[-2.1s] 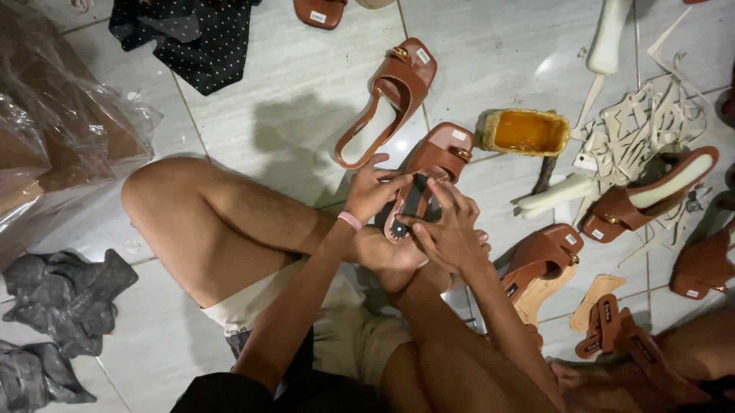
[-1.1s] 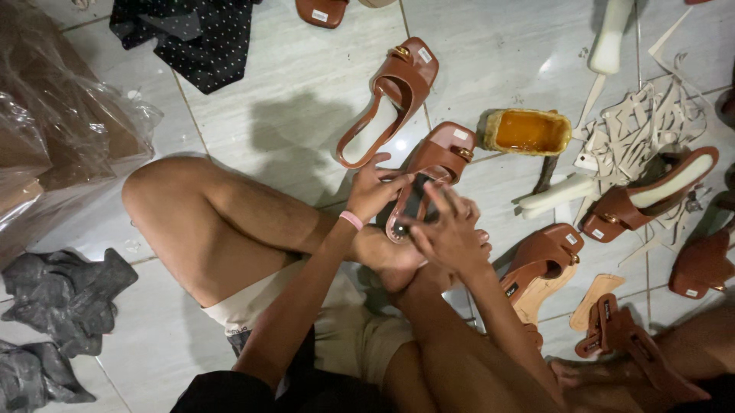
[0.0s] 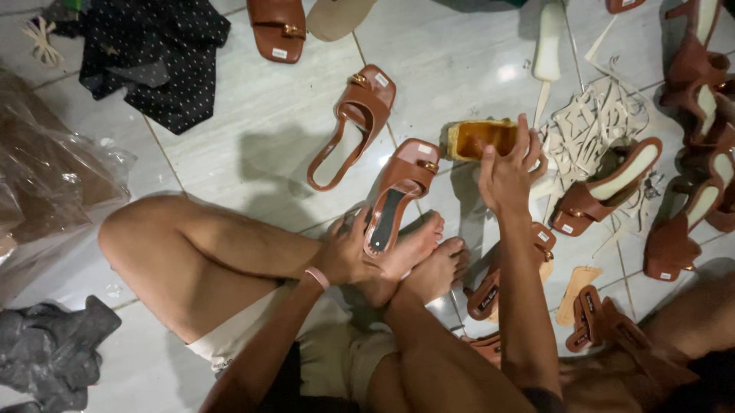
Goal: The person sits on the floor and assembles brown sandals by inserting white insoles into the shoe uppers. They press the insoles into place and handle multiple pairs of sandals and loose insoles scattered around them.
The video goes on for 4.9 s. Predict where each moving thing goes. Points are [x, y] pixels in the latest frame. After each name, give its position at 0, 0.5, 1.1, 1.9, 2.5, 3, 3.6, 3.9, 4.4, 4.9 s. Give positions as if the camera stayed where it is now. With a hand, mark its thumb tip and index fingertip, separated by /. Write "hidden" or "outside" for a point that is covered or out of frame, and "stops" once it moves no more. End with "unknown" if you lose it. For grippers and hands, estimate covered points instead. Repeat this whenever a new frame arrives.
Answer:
brown heeled sandal with dark footbed: [400, 193] [383, 190] [351, 221] [387, 270] [385, 268] [383, 262] stops
left hand: [385, 274]/[362, 204] [372, 243]/[348, 196] [305, 190]/[306, 163] [365, 201]/[403, 188] [366, 201]/[405, 190] [361, 198]/[396, 184] [363, 193]/[398, 181] [370, 193]/[403, 182] [375, 196]/[410, 185] [368, 192]/[406, 182]
right hand: [489, 151]/[479, 144] [515, 160]/[502, 145] [510, 186]/[503, 168] [425, 231]/[406, 203] [435, 238]/[418, 210] [429, 242]/[410, 215] [427, 239]/[411, 211] [413, 228]/[402, 199] [421, 224]/[408, 199] [431, 232]/[417, 206]

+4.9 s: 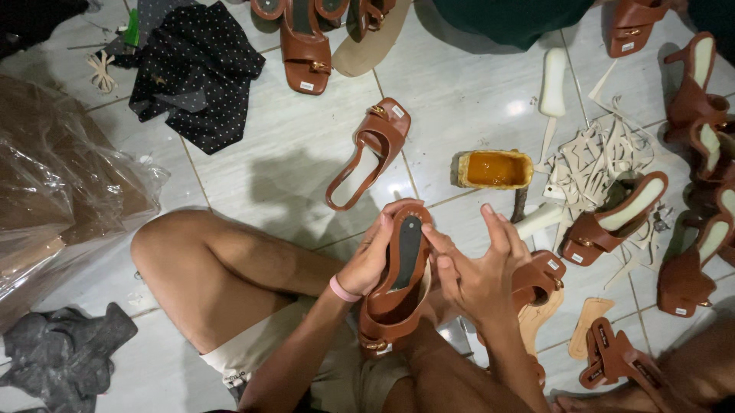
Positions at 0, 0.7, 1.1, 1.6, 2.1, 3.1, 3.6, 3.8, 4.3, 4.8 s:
brown heeled sandal with dark footbed: [396, 279] [399, 283] [398, 283] [393, 304] [399, 292] [407, 287] [407, 285] [407, 283] [407, 285] [398, 283]
left hand: [385, 214]/[420, 206] [390, 217]/[422, 210] [389, 214]/[425, 209] [382, 233]/[418, 236] [400, 248]/[410, 223] [413, 245]/[430, 209] [415, 249]/[432, 211] [416, 247]/[432, 210] [417, 248]/[434, 211] [400, 240]/[408, 205]
right hand: [443, 253]/[430, 228] [442, 247]/[431, 221] [429, 251]/[413, 229] [508, 190]/[498, 181] [513, 186]/[502, 170] [478, 237]/[457, 209] [478, 240]/[458, 211] [464, 248]/[445, 225] [467, 244]/[451, 217] [521, 181]/[506, 167]

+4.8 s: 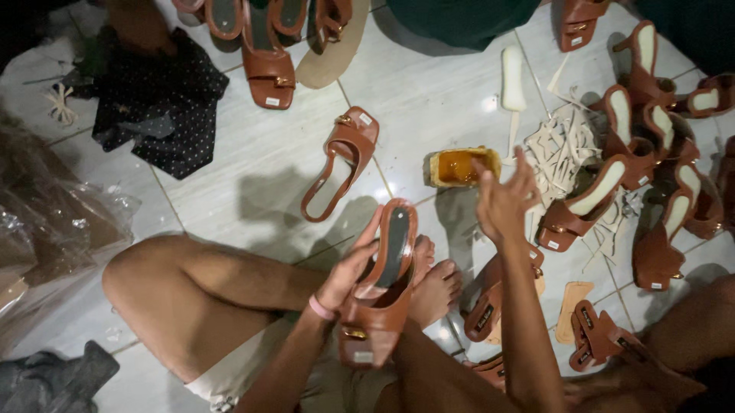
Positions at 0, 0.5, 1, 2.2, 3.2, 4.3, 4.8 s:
brown heeled sandal with dark footbed: [380, 287] [396, 303] [385, 268] [401, 271] stops
left hand: [378, 244]/[383, 209] [379, 283]/[405, 263] [375, 256]/[394, 222] [385, 253]/[410, 225] [384, 255]/[412, 225] [393, 262]/[419, 229] [378, 238]/[416, 228]
right hand: [489, 175]/[474, 164] [458, 172]/[457, 176] [477, 213]/[466, 204] [451, 256]/[421, 230] [443, 267]/[416, 242] [475, 218]/[453, 190] [462, 245]/[436, 220]

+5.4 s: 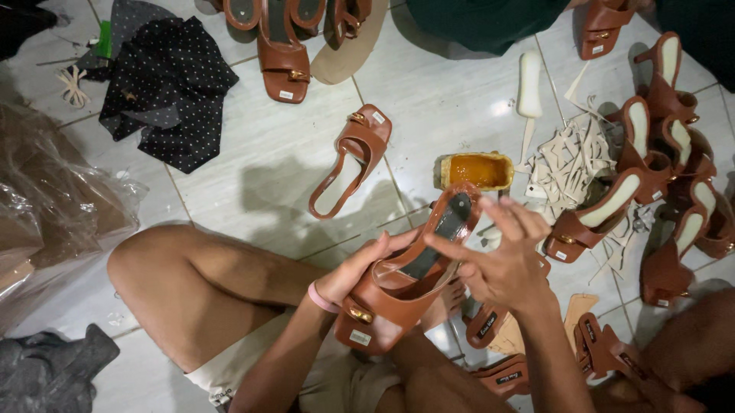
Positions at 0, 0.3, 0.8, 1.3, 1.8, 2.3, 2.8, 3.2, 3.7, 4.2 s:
brown heeled sandal with dark footbed: [405, 273] [405, 271] [405, 271] [411, 268] [370, 239] [395, 254] [405, 262] [405, 248] stops
left hand: [384, 229]/[428, 233] [385, 226]/[432, 232] [388, 226]/[432, 236] [356, 216]/[420, 206] [284, 236]/[333, 192] [355, 205]/[400, 205] [369, 226]/[423, 229] [363, 211]/[426, 224] [360, 200]/[414, 200] [359, 201]/[413, 199]
right hand: [460, 269]/[432, 242] [476, 272]/[440, 244] [464, 274]/[434, 249] [538, 213]/[492, 179] [470, 283]/[461, 246] [477, 177]/[472, 167] [520, 204]/[503, 188] [573, 235]/[599, 210] [441, 267]/[422, 239] [441, 258]/[420, 234]

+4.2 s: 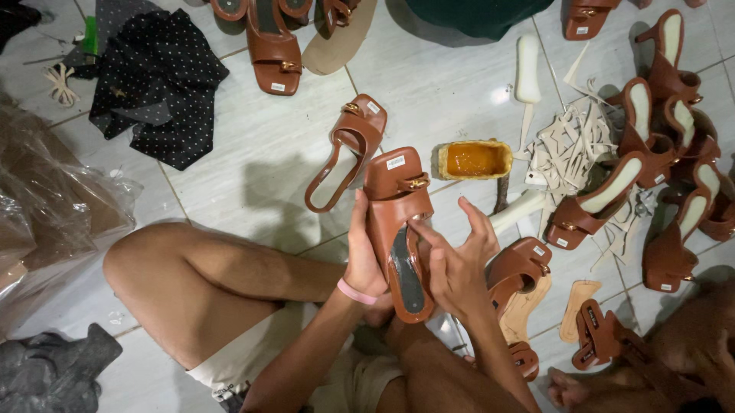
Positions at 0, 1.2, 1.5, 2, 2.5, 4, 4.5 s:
brown heeled sandal with dark footbed: [400, 232] [391, 222] [392, 219] [386, 216] [392, 223] [393, 218] [391, 214]
left hand: [355, 191]/[410, 187] [345, 190]/[399, 185] [346, 189]/[399, 184] [338, 187]/[391, 177] [347, 192]/[396, 179] [349, 182]/[397, 176] [346, 171]/[401, 168]
right hand: [438, 246]/[417, 223] [414, 274]/[407, 237] [407, 255]/[405, 223] [408, 272]/[403, 240] [410, 238]/[413, 215] [412, 279]/[409, 253] [414, 285]/[409, 255]

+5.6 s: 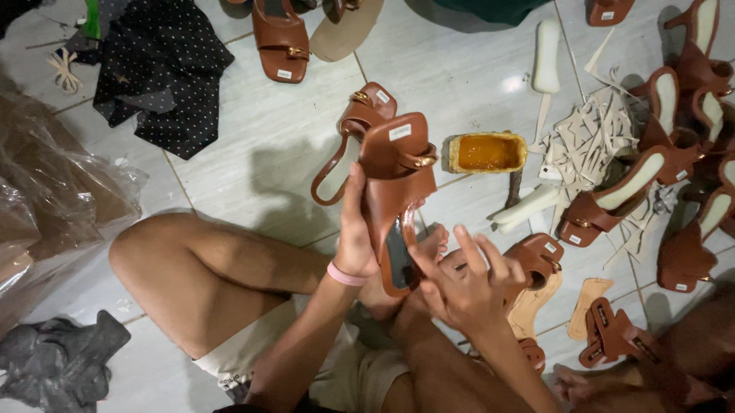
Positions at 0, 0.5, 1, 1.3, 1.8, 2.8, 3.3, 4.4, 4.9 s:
brown heeled sandal with dark footbed: [399, 202] [401, 219] [392, 223] [392, 222] [387, 210] [396, 212] stops
left hand: [352, 166]/[399, 152] [356, 176]/[410, 175] [346, 183]/[406, 179] [345, 183]/[401, 177] [335, 178]/[391, 165] [348, 181]/[392, 161] [349, 180]/[394, 160] [343, 181]/[392, 161] [347, 178]/[398, 162]
right hand: [425, 280]/[416, 245] [449, 243]/[436, 223] [480, 154]/[475, 150] [508, 168]/[488, 159] [583, 204]/[589, 184] [424, 233]/[414, 211] [425, 231]/[417, 207] [436, 232]/[424, 205] [414, 231]/[415, 225]

